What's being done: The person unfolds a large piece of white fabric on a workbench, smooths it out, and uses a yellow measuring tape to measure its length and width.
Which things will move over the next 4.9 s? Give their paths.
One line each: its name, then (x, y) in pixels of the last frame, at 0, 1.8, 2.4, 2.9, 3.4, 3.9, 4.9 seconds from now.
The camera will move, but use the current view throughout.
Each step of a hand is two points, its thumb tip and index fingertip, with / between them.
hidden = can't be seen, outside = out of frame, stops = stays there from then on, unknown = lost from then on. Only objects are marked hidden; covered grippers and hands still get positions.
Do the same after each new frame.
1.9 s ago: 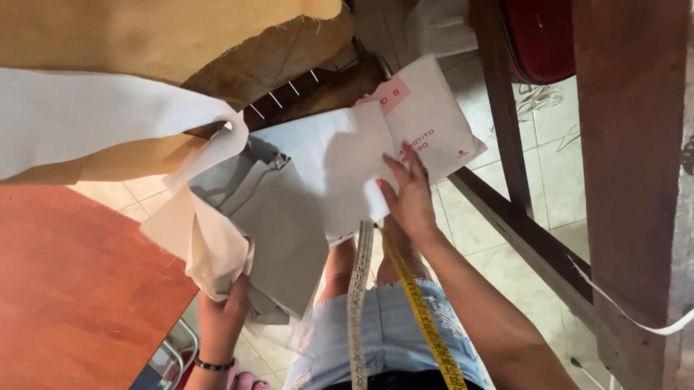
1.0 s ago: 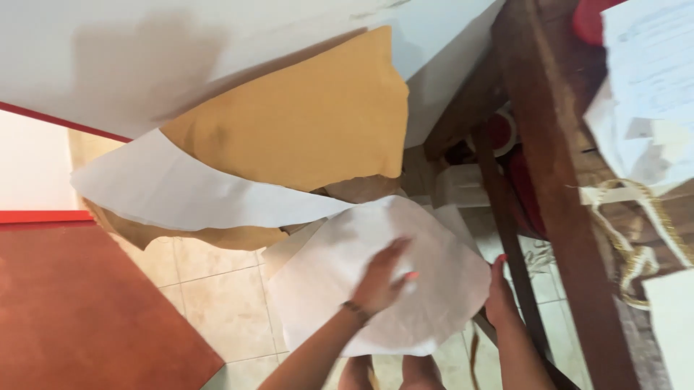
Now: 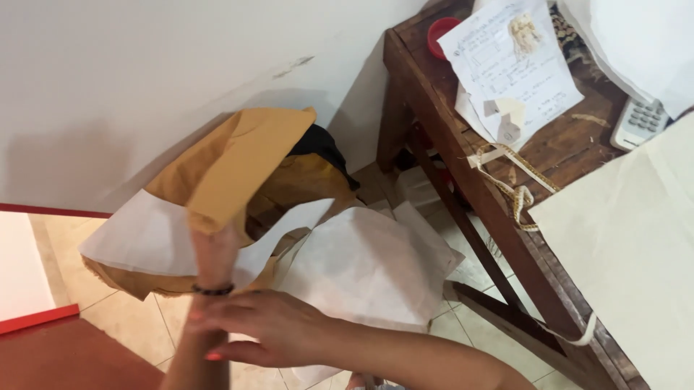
white rectangular fabric sheet: (634, 46) (634, 46) (634, 46) (634, 46) (634, 46) (634, 46) outside
mustard brown fabric: (233, 173) hidden hidden hidden (283, 173) stops
left hand: (227, 204)/(220, 183) outside outside outside outside outside outside
right hand: (216, 347)/(199, 321) outside unknown

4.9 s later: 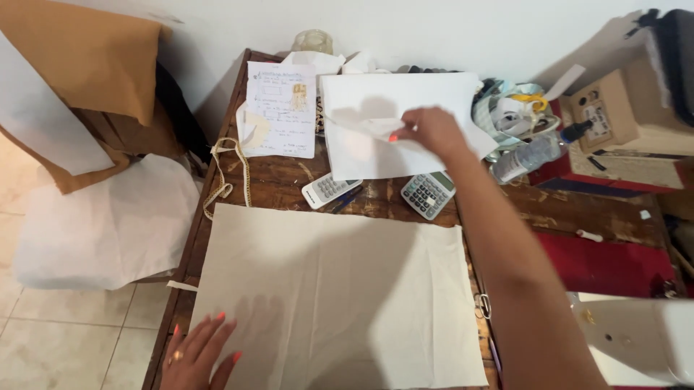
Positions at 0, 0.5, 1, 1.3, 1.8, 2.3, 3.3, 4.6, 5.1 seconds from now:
white rectangular fabric sheet: (399, 125) (422, 136) (463, 156) (366, 305) (336, 313) (341, 315) (352, 312) (335, 316) (344, 314)
left hand: (236, 351)/(233, 322) (307, 225)/(258, 165) (216, 125)/(215, 94) (202, 257)/(175, 283) (219, 299)/(195, 318) (216, 328)/(209, 291) (215, 327)/(212, 305) (213, 322)/(209, 321) (210, 319)/(206, 315)

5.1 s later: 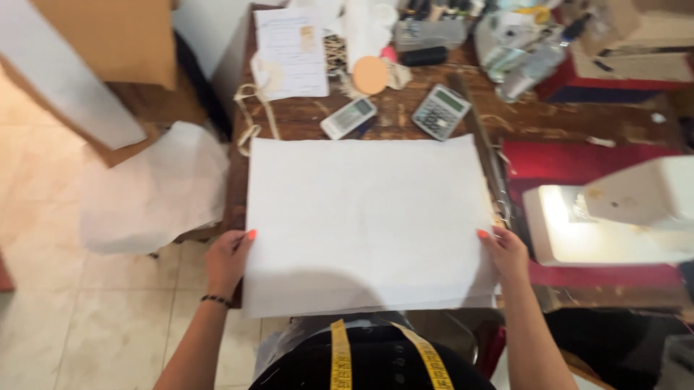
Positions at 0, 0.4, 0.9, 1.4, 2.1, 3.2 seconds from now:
white rectangular fabric sheet: (369, 224) (386, 224) (362, 228) (363, 229) (366, 226) (366, 210)
left hand: (253, 233)/(248, 233) (285, 245)/(295, 229) (259, 245)/(253, 241) (256, 240)/(253, 249) (258, 315)/(248, 274) (260, 279)/(251, 289)
right hand: (482, 233)/(493, 228) (481, 231)/(491, 227) (485, 239)/(496, 238) (484, 239)/(492, 236) (495, 278)/(508, 268) (490, 272)/(499, 277)

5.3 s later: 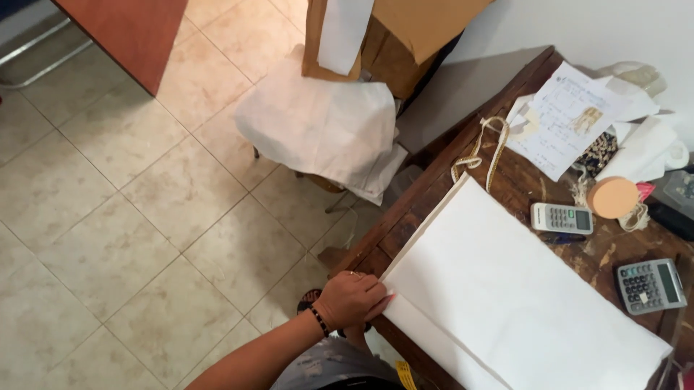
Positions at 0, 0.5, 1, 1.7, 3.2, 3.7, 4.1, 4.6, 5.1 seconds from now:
white rectangular fabric sheet: (515, 298) (514, 305) (512, 316) (497, 321) (492, 312) (493, 317) (496, 325) (510, 331) (509, 325)
left hand: (392, 296)/(375, 299) (391, 298)/(376, 298) (395, 299)/(375, 301) (362, 284)/(360, 284) (377, 284)/(370, 262) (385, 273)/(372, 272) (390, 283)/(380, 278) (398, 281)/(385, 284) (400, 266)/(385, 273)

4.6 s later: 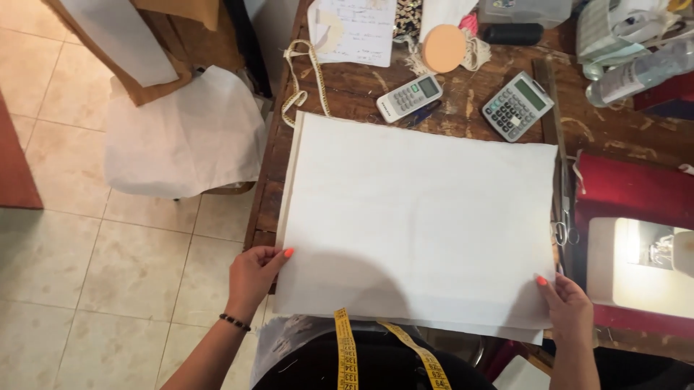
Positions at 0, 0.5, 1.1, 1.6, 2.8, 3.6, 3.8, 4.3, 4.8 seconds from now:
white rectangular fabric sheet: (418, 225) (412, 222) (385, 215) (388, 211) (411, 222) (415, 212) stops
yellow measuring tape: (346, 349) (346, 349) (346, 349) (346, 349) hidden (445, 377) (377, 337) (382, 295) (377, 269)
left hand: (290, 250)/(286, 259) (283, 237)/(282, 249) (281, 241)/(272, 246) (280, 240)/(271, 246) (287, 246)/(281, 251) (247, 315)/(249, 333) (323, 286)/(325, 304) (422, 306)/(409, 238) (419, 258)/(411, 268)
right hand: (538, 279)/(551, 277) (534, 274)/(543, 276) (509, 278)/(502, 262) (531, 273)/(538, 258) (534, 269)/(554, 258) (449, 334)/(436, 350) (398, 274)/(382, 267) (422, 267)/(420, 263) (523, 272)/(522, 270)

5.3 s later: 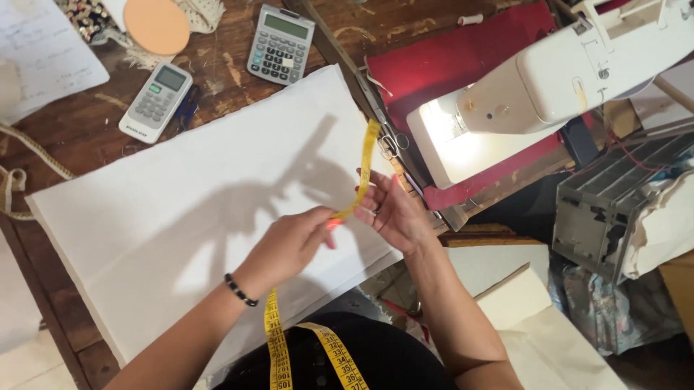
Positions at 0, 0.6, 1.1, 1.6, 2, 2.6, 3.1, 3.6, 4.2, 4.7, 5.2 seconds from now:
yellow measuring tape: (338, 219) (283, 256) (263, 236) (266, 240) (265, 241) (270, 246) (210, 298) (168, 292) (171, 280) (234, 258) (207, 178)
left hand: (328, 228)/(343, 221) (285, 256)/(300, 271) (259, 245)/(258, 239) (254, 249)/(252, 249) (257, 248)/(254, 249) (269, 251)/(261, 253) (157, 342)/(152, 352) (95, 332)/(80, 349) (87, 345)/(74, 336) outside (193, 355)/(207, 276)
right hand: (396, 176)/(363, 172) (366, 177)/(358, 174) (413, 166)/(412, 151) (363, 215)/(362, 196) (354, 221)/(353, 205) (349, 212)/(355, 190) (349, 214)/(358, 190) (347, 213)/(356, 191) (346, 220)/(351, 195) (310, 168)/(312, 169) (250, 223)/(219, 206)

